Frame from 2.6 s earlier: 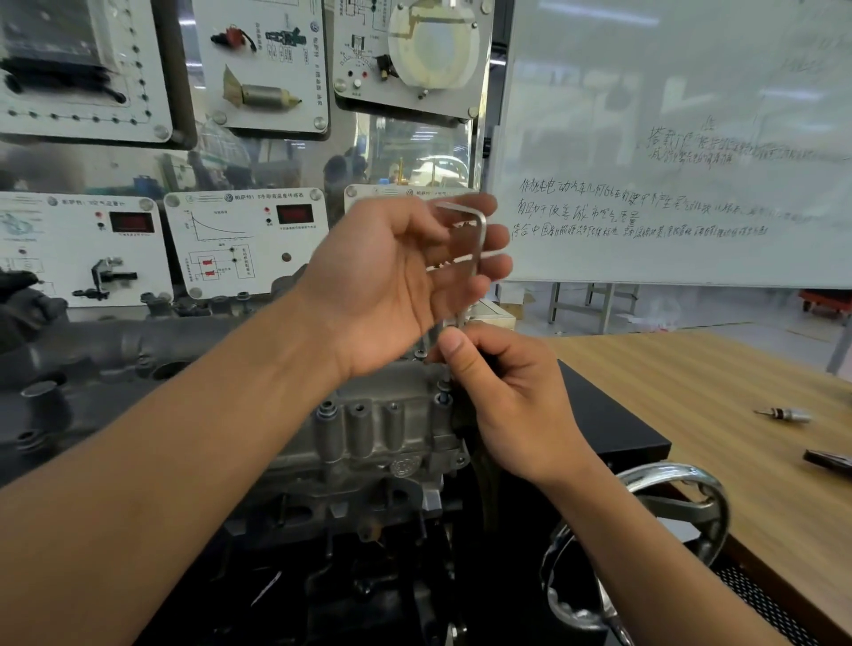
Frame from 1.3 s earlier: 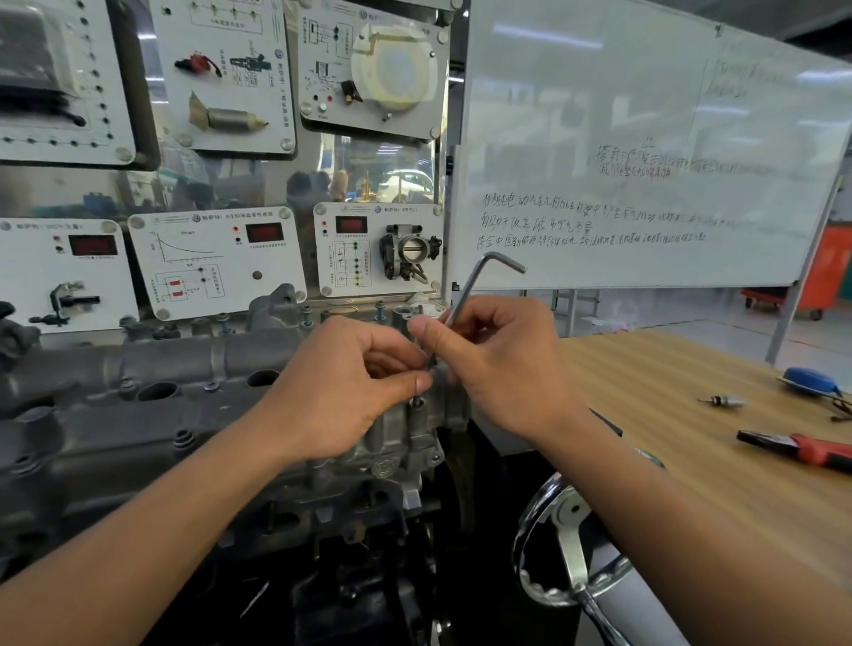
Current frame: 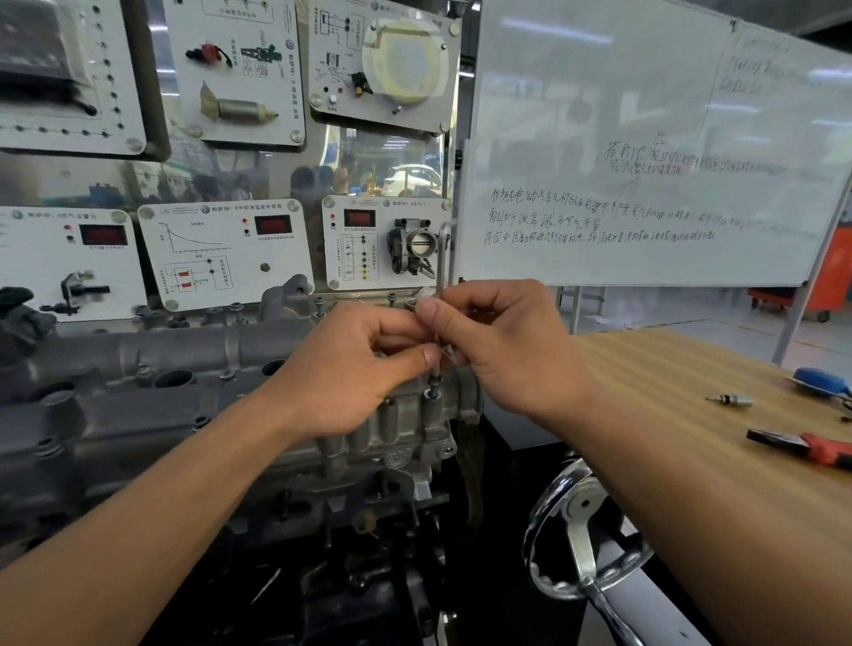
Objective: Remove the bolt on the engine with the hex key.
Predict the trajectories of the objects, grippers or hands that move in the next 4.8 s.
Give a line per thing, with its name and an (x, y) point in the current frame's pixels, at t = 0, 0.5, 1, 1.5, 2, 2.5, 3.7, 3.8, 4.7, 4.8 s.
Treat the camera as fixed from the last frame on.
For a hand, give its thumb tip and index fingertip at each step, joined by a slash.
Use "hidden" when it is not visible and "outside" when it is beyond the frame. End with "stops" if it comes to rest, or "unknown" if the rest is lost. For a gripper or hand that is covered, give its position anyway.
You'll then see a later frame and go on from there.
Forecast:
silver L-shaped hex key: (439, 290) (436, 294) (437, 294) (436, 288) (446, 286) (442, 270) (331, 302) (323, 307) stops
left hand: (437, 355)/(461, 341) (450, 356)/(443, 345) (443, 353)/(440, 343) (435, 352)/(447, 350) (443, 391)/(456, 360) (440, 388)/(451, 363) (341, 386)/(345, 371) (344, 386)/(334, 377) (337, 370)/(350, 366) (337, 373)/(347, 370)
right hand: (423, 302)/(421, 326) (423, 309)/(425, 315) (424, 306)/(425, 306) (432, 296)/(418, 304) (437, 299)/(433, 326) (439, 276)/(429, 302) (304, 329)/(313, 343) (311, 333)/(320, 333) (315, 341)/(326, 336) (316, 340)/(326, 337)

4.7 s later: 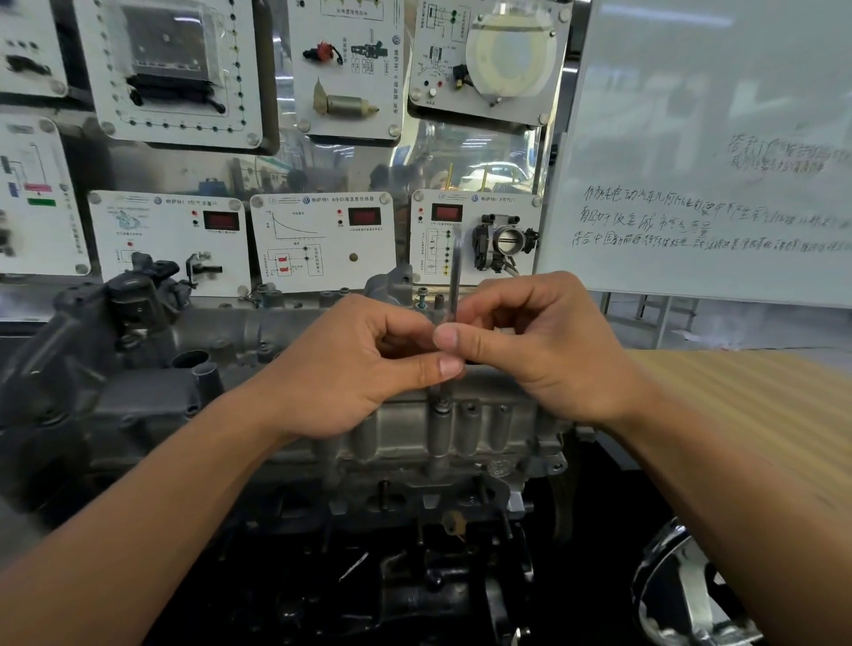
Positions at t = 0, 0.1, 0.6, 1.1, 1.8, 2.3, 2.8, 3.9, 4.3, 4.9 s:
left hand: (460, 362)/(469, 360) (460, 365)/(466, 363) (458, 363)/(475, 359) (467, 370)/(443, 369) (465, 368)/(460, 370) (455, 354)/(470, 359) (461, 359)/(459, 360) (465, 364)/(451, 360) (451, 355)/(471, 358) (462, 360)/(451, 352)

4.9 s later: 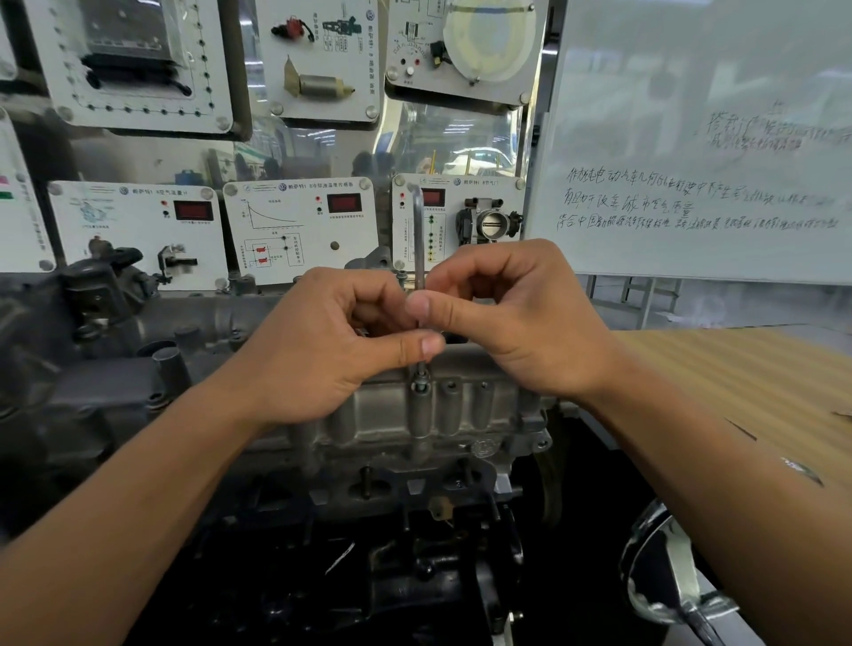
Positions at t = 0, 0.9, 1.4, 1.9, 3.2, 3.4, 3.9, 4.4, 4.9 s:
left hand: (441, 342)/(429, 334) (439, 335)/(436, 331) (436, 335)/(447, 325) (430, 328)/(456, 338) (449, 332)/(441, 330) (435, 325)/(460, 326) (440, 341)/(432, 337) (428, 324)/(446, 332) (449, 326)/(431, 337)

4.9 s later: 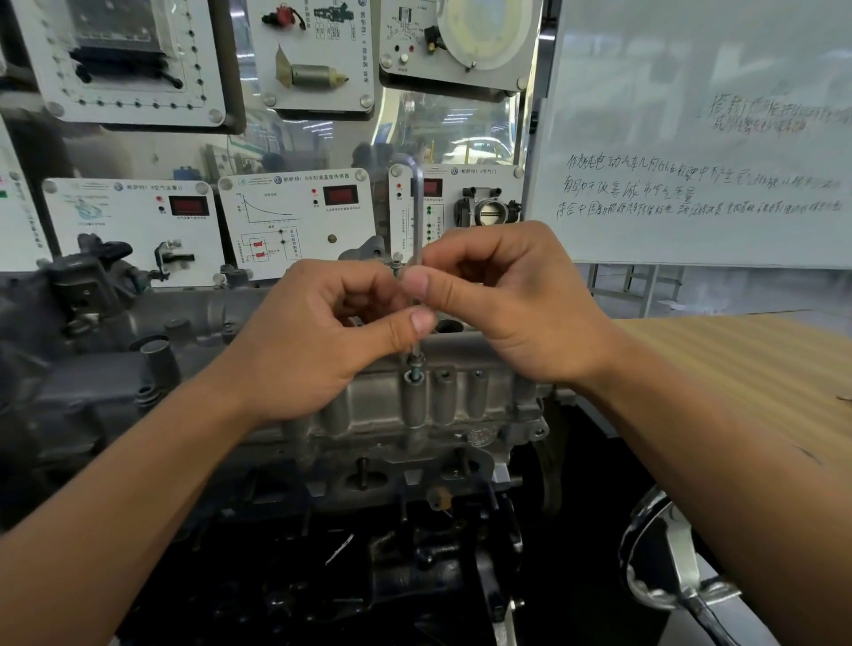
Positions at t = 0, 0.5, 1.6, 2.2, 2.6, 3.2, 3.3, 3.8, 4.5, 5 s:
left hand: (441, 314)/(423, 325) (423, 320)/(440, 315) (430, 321)/(428, 318) (427, 316)/(449, 317) (431, 320)/(432, 334) (427, 322)/(432, 330) (429, 320)/(427, 332) (427, 322)/(434, 308) (420, 328)/(432, 324) (429, 316)/(439, 306)
right hand: (409, 280)/(405, 282) (407, 276)/(400, 278) (400, 276)/(407, 277) (405, 270)/(399, 278) (412, 262)/(401, 252) (398, 269)/(408, 275) (403, 266)/(403, 270) (402, 267)/(395, 256) (417, 264)/(391, 255) (405, 274)/(405, 270)

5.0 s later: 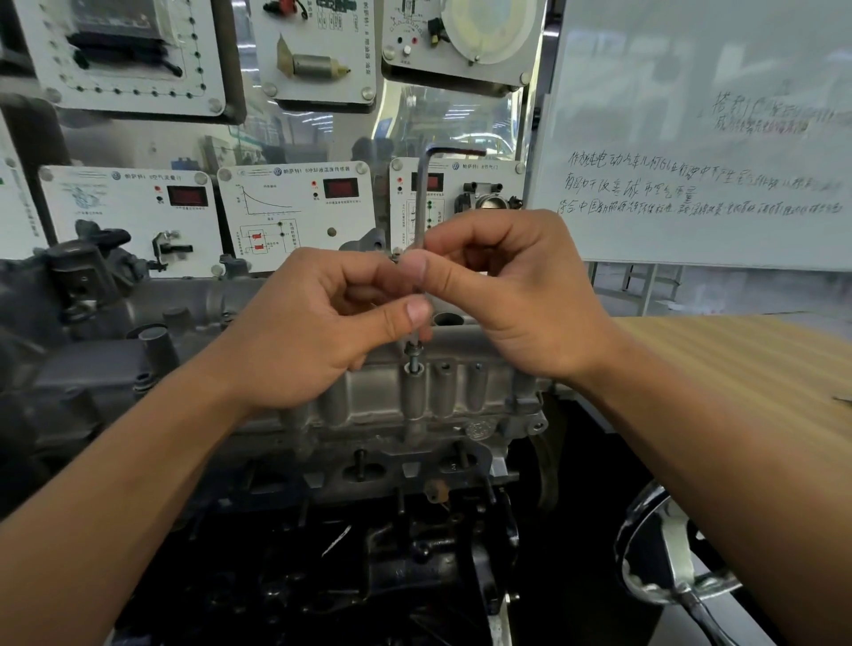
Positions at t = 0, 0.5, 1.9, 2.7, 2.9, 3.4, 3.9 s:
silver L-shaped hex key: (419, 233) (415, 230) (413, 237) (341, 180) (309, 221) (288, 251) (272, 254)
left hand: (430, 307)/(441, 298) (423, 312)/(435, 303) (412, 306)/(437, 296) (425, 341)/(418, 314) (317, 309)/(349, 291) (294, 326)/(315, 323) (298, 343)/(287, 338)
right hand: (407, 265)/(407, 261) (402, 267)/(396, 260) (410, 255)/(397, 282) (341, 196)/(343, 243) (307, 238)/(321, 279) (284, 272)/(291, 304) (247, 263)/(270, 278)

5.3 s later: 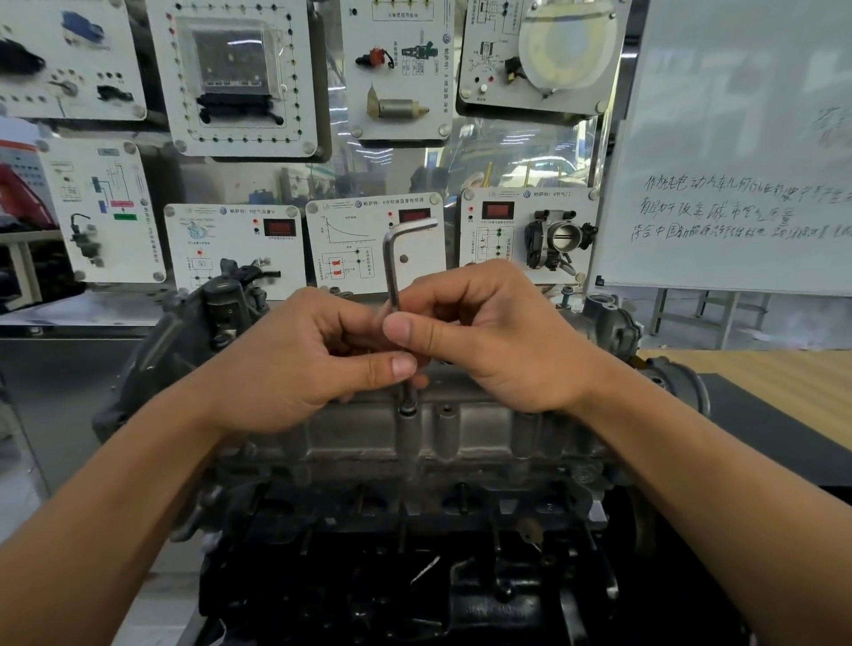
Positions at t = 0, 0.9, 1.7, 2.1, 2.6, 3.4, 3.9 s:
left hand: (416, 367)/(439, 368) (421, 371)/(439, 356) (425, 364)/(433, 340) (430, 364)/(432, 340) (413, 362)/(430, 354) (414, 364)/(432, 353) (416, 366)/(430, 346)
right hand: (394, 318)/(387, 332) (389, 324)/(397, 333) (390, 316)/(410, 326) (387, 314)/(408, 328) (394, 300)/(401, 328) (384, 318)/(399, 326) (385, 309)/(393, 319)

